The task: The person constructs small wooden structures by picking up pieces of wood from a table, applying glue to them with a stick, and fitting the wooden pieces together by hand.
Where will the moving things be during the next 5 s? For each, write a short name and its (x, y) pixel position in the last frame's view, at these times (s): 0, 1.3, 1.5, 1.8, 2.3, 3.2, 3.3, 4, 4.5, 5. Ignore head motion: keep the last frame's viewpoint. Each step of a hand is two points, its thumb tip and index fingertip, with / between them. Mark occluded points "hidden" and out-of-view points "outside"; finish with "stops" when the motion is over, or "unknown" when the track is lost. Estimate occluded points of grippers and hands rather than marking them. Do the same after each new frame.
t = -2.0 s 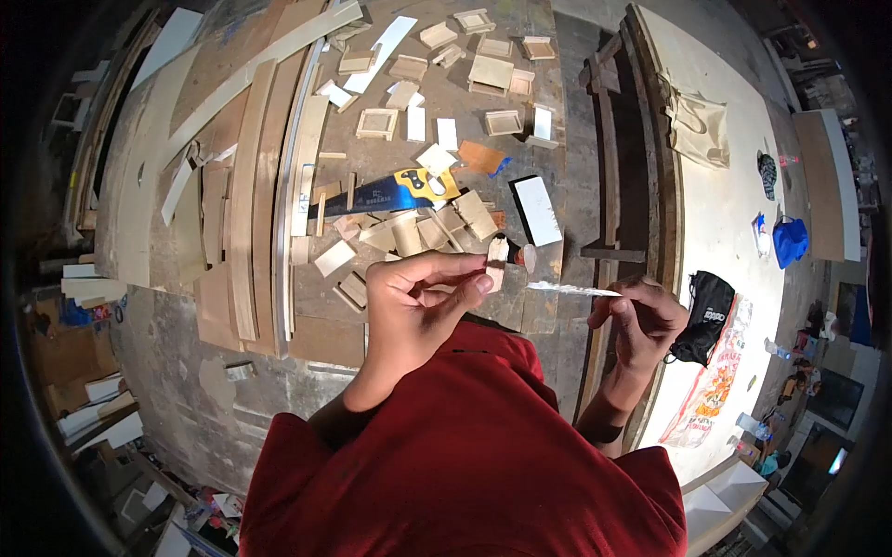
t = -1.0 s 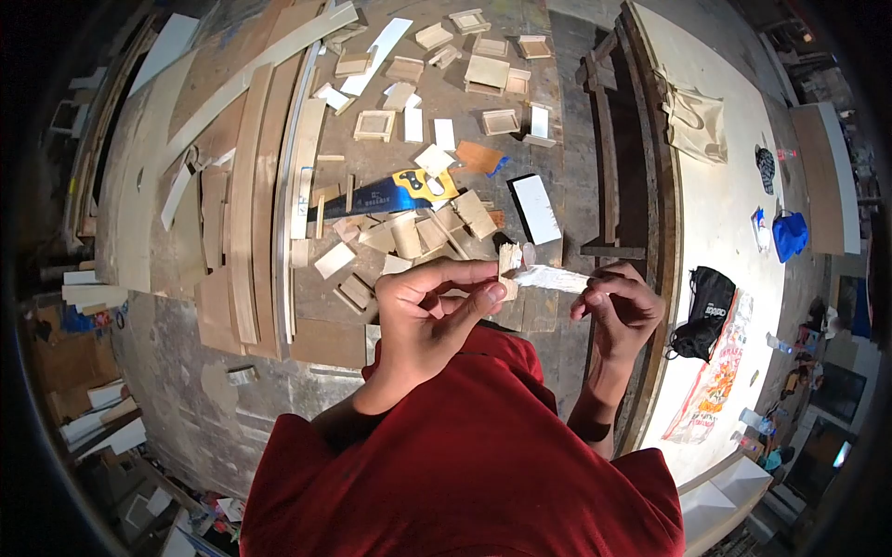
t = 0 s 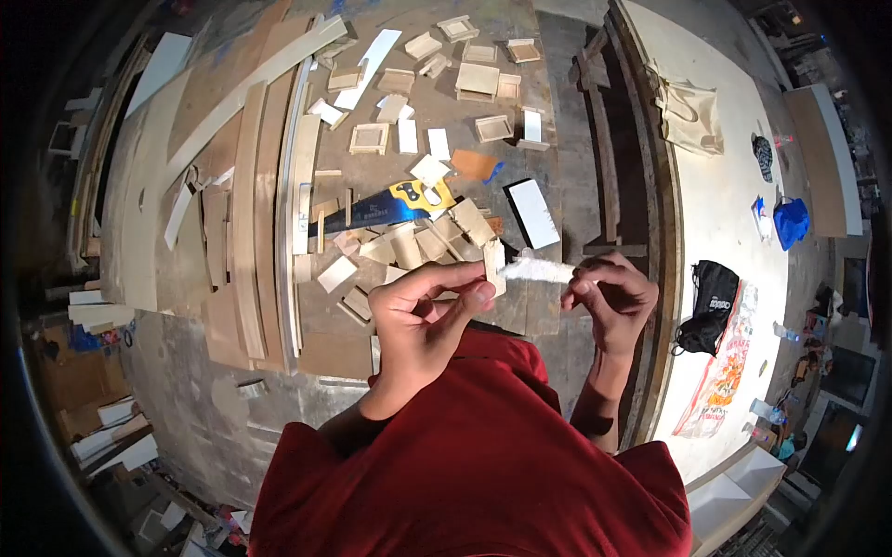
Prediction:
small wooden slat: (495, 267) (493, 269) (492, 268) (496, 268) (491, 264) (495, 281) (495, 283) (497, 294) stops
glue spreading stick: (544, 272) (541, 296) (547, 301) (545, 294) (547, 298) (552, 305) (553, 304) (562, 306) (543, 312) (545, 306)
left hand: (484, 289)/(480, 269) (479, 291)/(478, 267) (475, 289)/(476, 264) (477, 289)/(481, 263) (475, 285)/(474, 262) (477, 304)/(476, 285) (478, 305)/(478, 287) (482, 314)/(477, 297) (482, 308)/(480, 287) (476, 310)/(474, 292)
right hand: (579, 282)/(582, 276) (570, 310)/(578, 300) (573, 313)/(582, 305) (576, 301)/(589, 299) (577, 305)/(587, 301) (586, 309)/(585, 293) (585, 310)/(589, 297) (585, 312)/(599, 314) (570, 332)/(580, 319) (572, 325)/(583, 313)

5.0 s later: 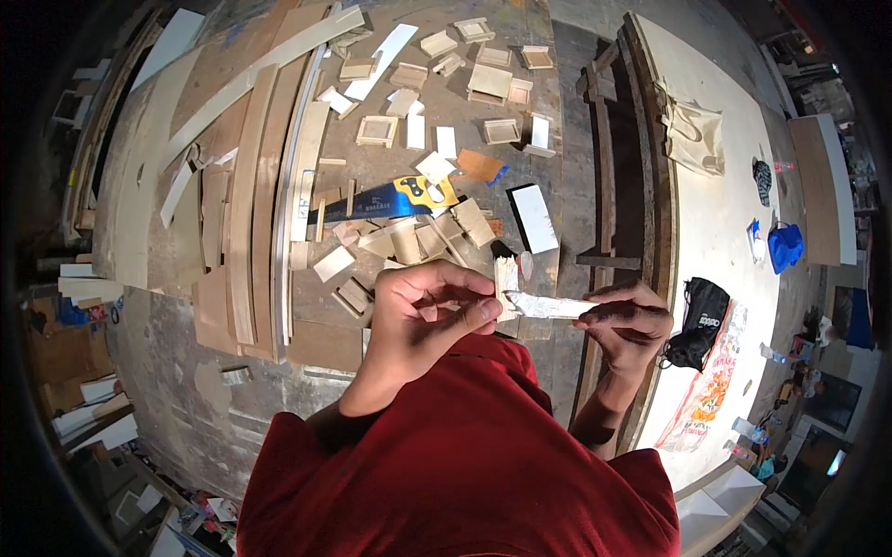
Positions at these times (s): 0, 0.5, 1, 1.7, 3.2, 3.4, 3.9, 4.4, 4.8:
small wooden slat: (506, 285) (498, 291) (473, 308) (397, 360) (356, 358) (361, 351) (381, 318) (383, 300) (383, 315)
glue spreading stick: (552, 306) (542, 321) (529, 339) (477, 340) (450, 341) (459, 316) (447, 319) stops
left hand: (489, 305)/(488, 287) (474, 309)/(479, 293) (453, 327)/(456, 309) (381, 373)/(387, 358) (345, 370)/(349, 357) (351, 360)/(353, 348) (371, 330)/(372, 320) (372, 313)/(373, 301) (370, 329)/(373, 319)
right hand: (577, 326)/(589, 316) (574, 333)/(582, 323) (561, 353)/(567, 341) (510, 351)/(511, 351) (472, 355)/(476, 351) (479, 335)/(482, 331) (478, 330)/(479, 318) (473, 328)/(473, 317) (479, 331)/(480, 319)

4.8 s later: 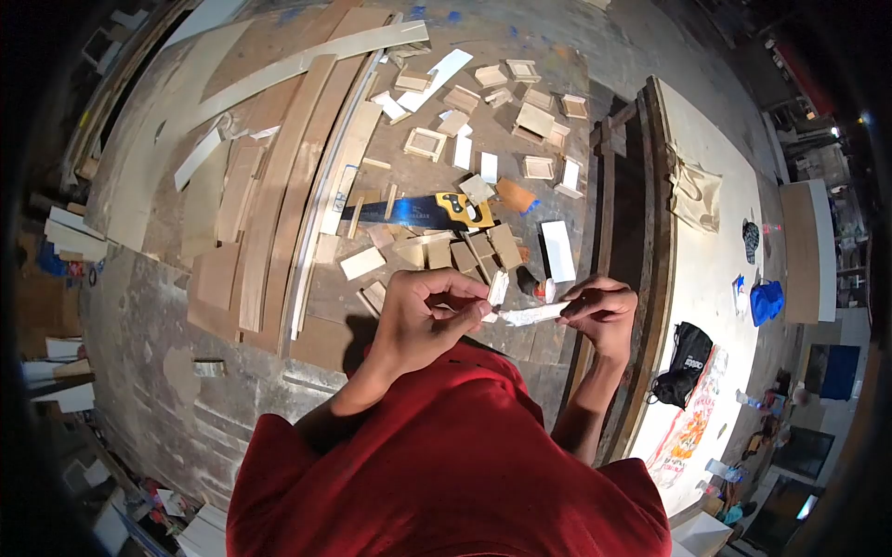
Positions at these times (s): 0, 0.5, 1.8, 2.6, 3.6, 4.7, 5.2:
small wooden slat: (496, 294) (500, 315) (491, 290) (351, 285) (294, 325) (427, 255) (511, 226)
glue spreading stick: (535, 315) (546, 304) (598, 305) (554, 290) hidden hidden hidden
small wooden box structure: (374, 298) (374, 298) (374, 298) (374, 298) (375, 299) (520, 265) (573, 253)
left hand: (482, 306)/(482, 298) (486, 323)/(486, 317) (482, 298)/(481, 289) (345, 297)/(341, 285) (290, 333)/(286, 326) (422, 268)/(416, 258) (506, 240)/(501, 230)
right hand: (558, 324)/(566, 311) (561, 321)/(571, 311) (608, 320)/(609, 316) (555, 294)/(563, 293) (385, 310)/(365, 279) (497, 303)/(500, 247) (562, 255)/(573, 238)

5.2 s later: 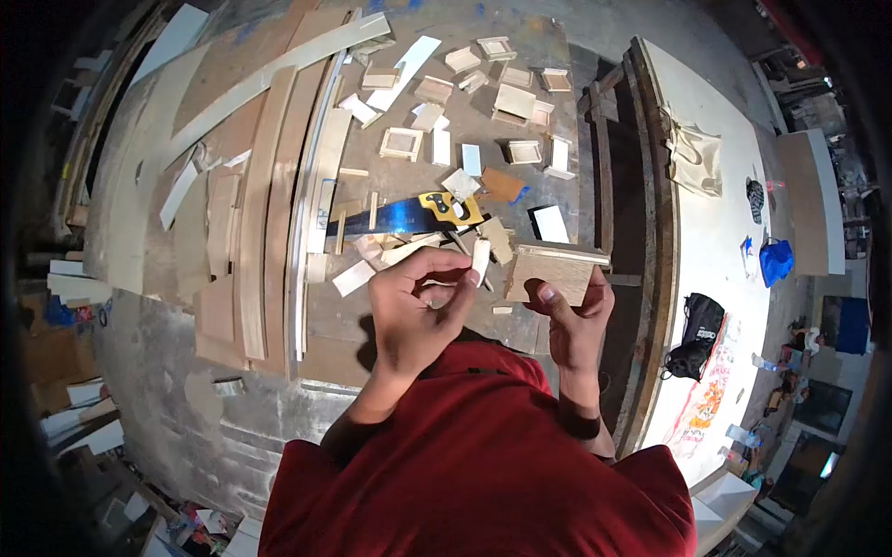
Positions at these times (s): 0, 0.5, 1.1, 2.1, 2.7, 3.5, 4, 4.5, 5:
small wooden slat: (479, 260) (511, 248) (515, 256) (515, 259) (509, 260) (505, 255) (504, 257) (506, 256) (516, 260)
small wooden box structure: (556, 274) (584, 229) (599, 234) (616, 255) (603, 256) (602, 251) (612, 257) (620, 257) (612, 255)
left hand: (475, 277)/(469, 266) (503, 264)/(501, 250) (507, 273)/(505, 257) (505, 295)/(507, 255) (502, 295)/(498, 260) (500, 290)/(492, 260) (495, 293)/(489, 264) (498, 295)/(494, 263) (505, 292)/(509, 265)
right hand: (541, 285)/(555, 258) (544, 275)/(565, 250) (540, 277)/(559, 252) (546, 269)/(555, 247) (540, 271)/(555, 263) (536, 269)/(547, 255) (540, 269)/(549, 259) (543, 267)/(545, 251) (546, 264)/(541, 243)

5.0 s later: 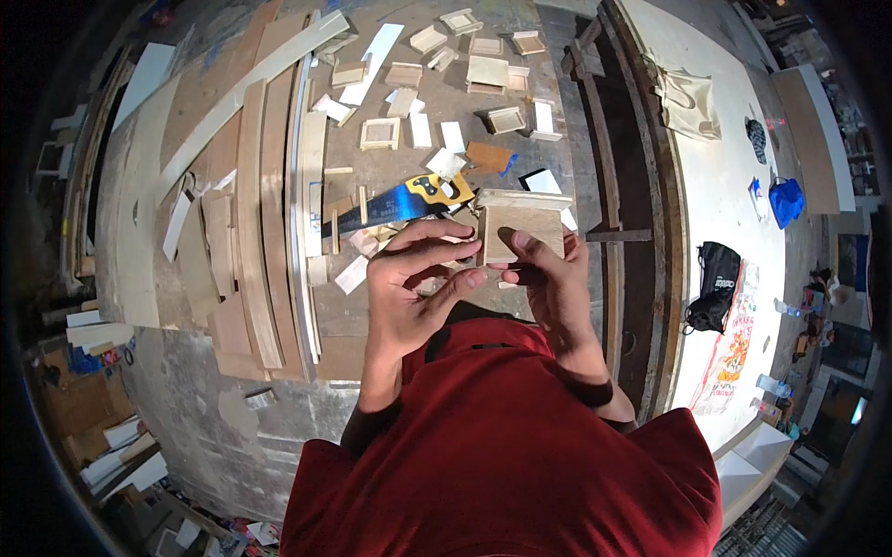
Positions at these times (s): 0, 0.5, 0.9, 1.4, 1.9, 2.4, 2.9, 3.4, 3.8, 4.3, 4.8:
left hand: (477, 272)/(475, 243) (475, 266)/(474, 255) (470, 265)/(466, 258) (468, 266)/(466, 255) (464, 261)/(467, 248) (465, 262)/(463, 247) (465, 262)/(463, 254) (465, 260)/(463, 248) (464, 261)/(464, 247) (466, 264)/(464, 241) (464, 262)/(463, 239)
right hand: (519, 236)/(513, 214) (518, 237)/(519, 216) (519, 240)/(524, 220) (515, 240)/(522, 224) (520, 237)/(524, 220) (518, 239)/(523, 221) (515, 241)/(518, 226) (514, 243)/(519, 227) stops

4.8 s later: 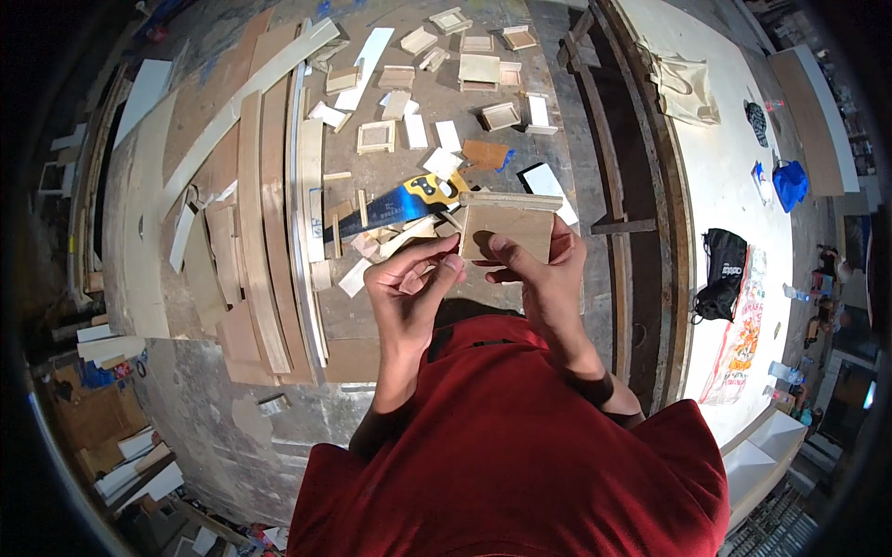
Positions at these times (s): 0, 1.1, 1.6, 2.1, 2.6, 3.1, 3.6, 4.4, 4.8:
small wooden slat: (464, 233) (468, 235) (472, 243) (464, 270) (406, 271) (363, 275) (348, 323) (303, 305) (316, 294)
small wooden box structure: (510, 227) (512, 226) (506, 231) (493, 254) (450, 256) (395, 251) (372, 294) (336, 291) (349, 280)
left hand: (452, 259)/(450, 236) (453, 263)/(458, 240) (465, 272)/(464, 245) (456, 278)/(450, 241) (378, 277)/(417, 250) (347, 276)/(387, 249) (326, 325)/(384, 265) (292, 296)/(355, 264) (309, 283)/(376, 264)
right hand: (499, 238)/(508, 227) (504, 235)/(503, 215) (506, 240)/(494, 218) (499, 260)/(479, 239) (452, 268)/(443, 250) (413, 259)/(404, 258) (381, 296)/(380, 298) (373, 291)/(372, 320) (384, 283)/(383, 307)

